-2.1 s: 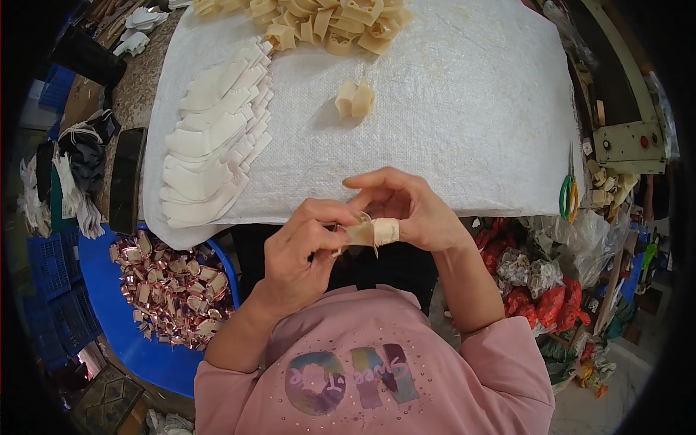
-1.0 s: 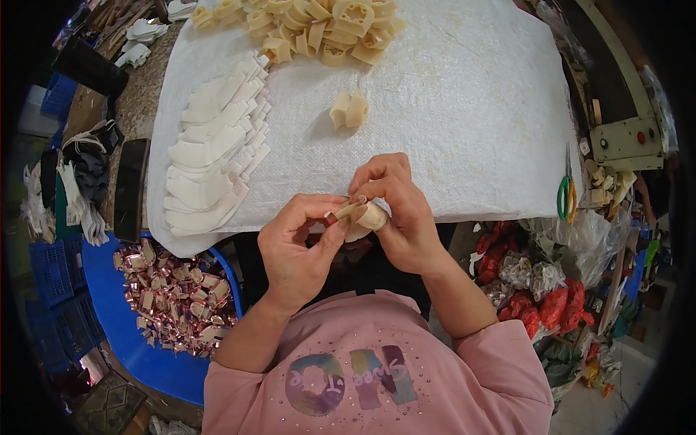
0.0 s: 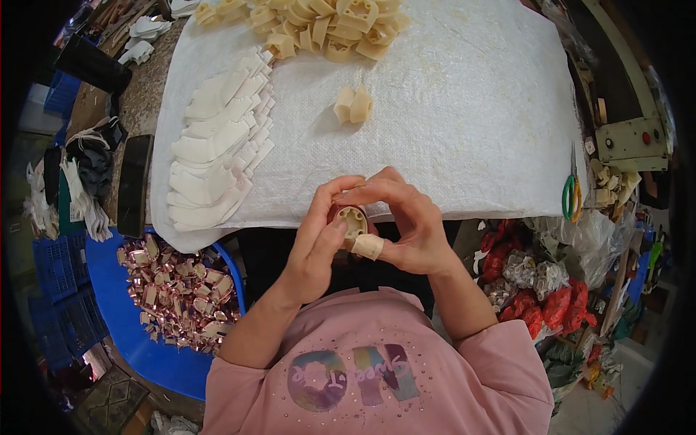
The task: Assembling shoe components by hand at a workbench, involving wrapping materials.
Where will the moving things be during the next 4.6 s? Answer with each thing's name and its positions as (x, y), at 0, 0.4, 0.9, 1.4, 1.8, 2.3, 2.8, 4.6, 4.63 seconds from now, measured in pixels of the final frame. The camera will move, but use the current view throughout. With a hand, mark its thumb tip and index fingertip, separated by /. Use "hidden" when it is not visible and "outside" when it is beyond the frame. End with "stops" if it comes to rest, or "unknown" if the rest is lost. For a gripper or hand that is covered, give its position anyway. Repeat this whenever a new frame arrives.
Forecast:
beige plastic heel with metallic pink wrap: (351, 223) (359, 235) (346, 219) (338, 212) (333, 209) (353, 215) (353, 219) (151, 275) (145, 285)
left hand: (344, 223)/(358, 180) (331, 237)/(345, 170) (328, 209)/(326, 163) (294, 209)/(323, 153) (312, 233)/(308, 148) (353, 233)/(346, 186) (361, 225)/(349, 191) (160, 269)/(139, 268) (153, 275)/(133, 276)
right hand: (352, 245)/(350, 194) (354, 211)/(341, 206) (355, 226)/(328, 197) (364, 213)/(331, 181) (354, 205)/(357, 178) (373, 186)/(363, 196) (370, 197)/(357, 198) (281, 190)/(248, 169) (278, 193)/(242, 174)

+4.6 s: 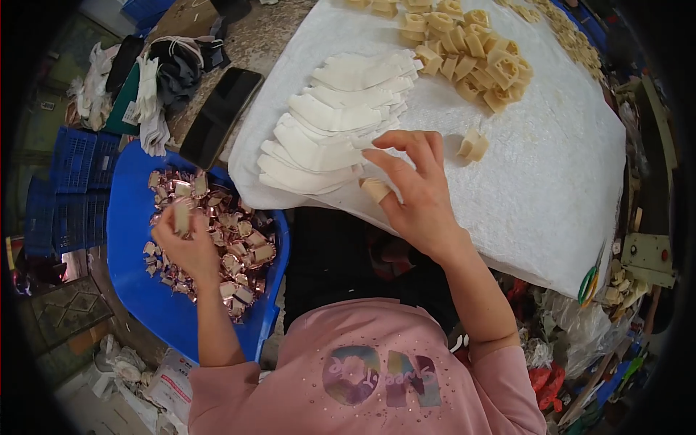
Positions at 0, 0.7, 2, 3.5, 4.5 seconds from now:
beige plastic heel block: (478, 147) (478, 147) (478, 147) (468, 229) (455, 221)
white-backed metallic pink wrap piece: hidden (321, 133) (473, 153) (424, 208) (436, 215)
left hand: (195, 210)/(172, 203) (324, 176)/(334, 150) (461, 161)/(472, 138) (424, 214)/(442, 200) (423, 217)/(435, 199)
right hand: (386, 186)/(368, 156) (365, 152)/(347, 130) (477, 163)/(488, 139) (453, 228)/(479, 220) (446, 235)/(450, 218)

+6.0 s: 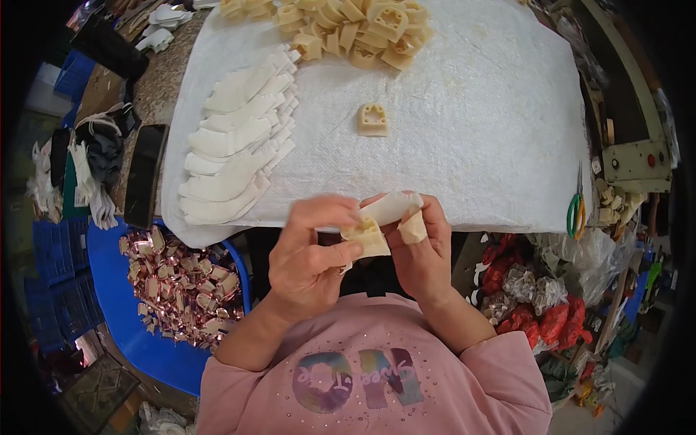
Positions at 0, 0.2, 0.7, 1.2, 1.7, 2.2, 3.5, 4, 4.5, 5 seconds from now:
beige plastic heel block: (367, 238) (374, 234) (369, 218) (368, 232) (373, 219) (393, 223) (451, 260) (440, 236) (414, 215) (398, 236)
white-backed metallic pink wrap piece: (383, 210) (386, 218) (376, 213) (373, 236) (367, 217) (397, 229) (449, 250) (439, 226) (415, 208) (388, 247)
left hand: (359, 245)/(358, 244) (361, 244)/(364, 240) (356, 231)/(360, 229) (362, 239)/(357, 243) (375, 221)/(370, 208) (392, 232)/(383, 223) (461, 254)/(439, 198) (429, 222)/(428, 181) (427, 248)/(401, 166) (384, 247)/(393, 205)
right hand: (405, 217)/(386, 210) (418, 223)/(394, 214) (387, 222)/(370, 210) (369, 227)/(360, 194) (383, 212)/(383, 202) (417, 225)/(409, 209) (446, 255)/(432, 236) (449, 246)/(442, 210) (418, 223)/(418, 209) (423, 209)/(405, 219)

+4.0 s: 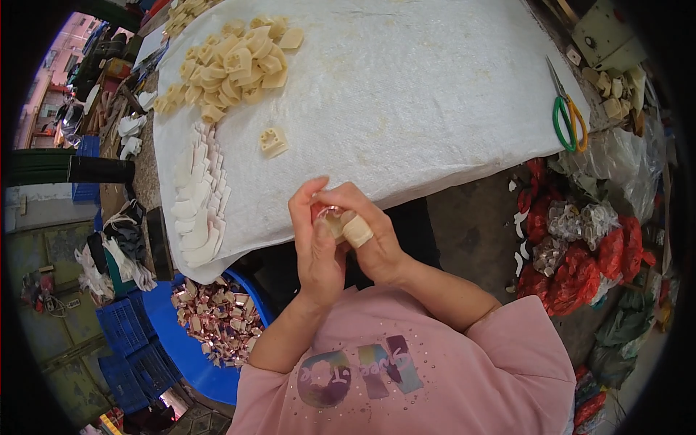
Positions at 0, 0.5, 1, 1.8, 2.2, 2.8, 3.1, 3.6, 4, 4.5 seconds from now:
beige plastic heel block: (332, 223) (306, 213) (304, 235) (294, 229) (291, 222) (273, 230) (266, 224) (259, 221) (254, 221) (186, 325)
white-backed metallic pink wrap piece: (327, 214) (304, 207) (299, 246) (295, 211) (289, 205) (281, 229) (273, 219) (266, 217) (260, 218) (186, 320)
left hand: (306, 216)/(313, 177) (303, 240)/(281, 177) (306, 246)/(289, 211) (316, 227)/(277, 226) (306, 217)/(271, 216) (291, 232)/(257, 223) (282, 226)/(248, 216) (274, 226)/(242, 216) (270, 226)/(236, 217) (195, 318)/(181, 323)
right hand: (343, 229)/(320, 200) (314, 218)/(326, 202) (306, 206)/(307, 217) (306, 203)/(287, 207) (300, 205)/(289, 203) (465, 239)/(458, 235) (477, 242)/(472, 241) (469, 252)/(465, 251) (464, 261)/(460, 259) (433, 265)/(430, 260)

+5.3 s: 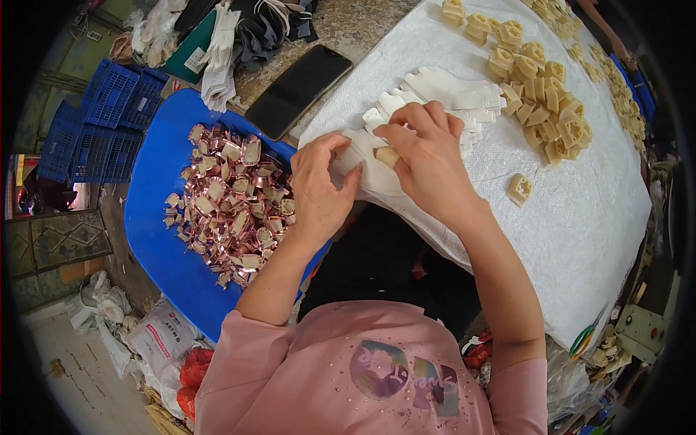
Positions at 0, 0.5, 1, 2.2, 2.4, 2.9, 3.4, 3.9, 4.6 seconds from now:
beige plastic heel block: (520, 189) (520, 189) hidden (500, 268) (497, 267) (490, 255) (479, 244) (474, 244) (475, 280)
white-backed metallic pink wrap piece: (368, 150) (359, 152) (512, 208) (486, 233) (483, 236) (475, 238) (475, 239) (476, 240) (478, 271)
left hand: (353, 171)/(346, 140) (356, 172)/(343, 135) (405, 203)/(405, 166) (484, 235)/(500, 230) (485, 242)/(496, 235) (476, 241)/(484, 232) (470, 235)/(473, 230) (466, 250)/(475, 227) (473, 266)/(473, 261)
right hand: (401, 158)/(384, 140) (389, 151)/(376, 142) (515, 209)/(524, 196) (493, 265)/(525, 266) (492, 265)/(525, 265) (488, 256)/(512, 255) (481, 268)/(487, 261) (472, 262)/(482, 261) (475, 288)/(487, 288)

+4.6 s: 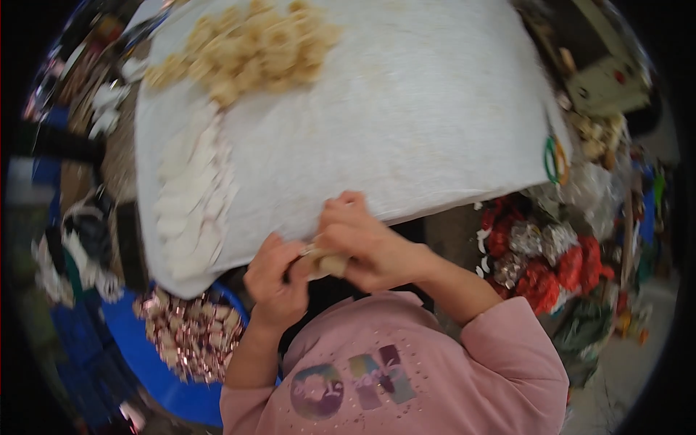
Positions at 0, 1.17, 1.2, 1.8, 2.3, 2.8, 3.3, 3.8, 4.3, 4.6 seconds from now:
beige plastic heel block: (316, 262) (318, 257) (319, 256) (314, 254) (319, 248) (314, 251) (302, 254) (323, 264) (365, 293) (360, 298)
white-backed metallic pink wrap piece: (310, 253) (326, 244) (327, 244) (325, 251) (312, 246) (303, 247) (297, 250) (326, 256) (351, 285) (356, 293)
left hand: (303, 253)/(299, 249) (310, 268)/(305, 268) (311, 267)/(307, 267) (311, 264)/(300, 269) (310, 255)/(300, 251) (310, 252)/(302, 243) (304, 269)/(298, 266) (311, 259)/(324, 217) (341, 306)/(331, 218) (344, 300)/(337, 240)
right hand: (330, 264)/(331, 259) (352, 245)/(331, 240) (350, 246)/(329, 240) (323, 239)/(314, 228) (321, 231)/(309, 211) (322, 244)/(316, 236) (309, 259)/(296, 231) (327, 281)/(313, 247) (340, 266)/(338, 268) (349, 289)/(334, 275)

